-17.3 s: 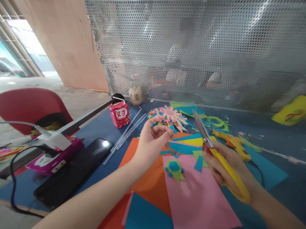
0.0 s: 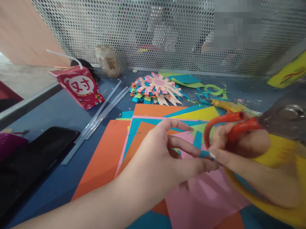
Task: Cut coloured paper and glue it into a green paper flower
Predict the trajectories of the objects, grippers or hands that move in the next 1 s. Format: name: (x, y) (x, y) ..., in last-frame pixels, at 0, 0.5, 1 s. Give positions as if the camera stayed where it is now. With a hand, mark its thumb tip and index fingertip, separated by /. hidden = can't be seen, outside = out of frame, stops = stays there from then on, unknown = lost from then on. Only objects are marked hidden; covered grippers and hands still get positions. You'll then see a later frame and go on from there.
left hand: (228, 169)/(191, 132) (212, 145)/(188, 121) (211, 145)/(179, 119)
right hand: (205, 148)/(215, 141) (206, 150)/(213, 135) unknown

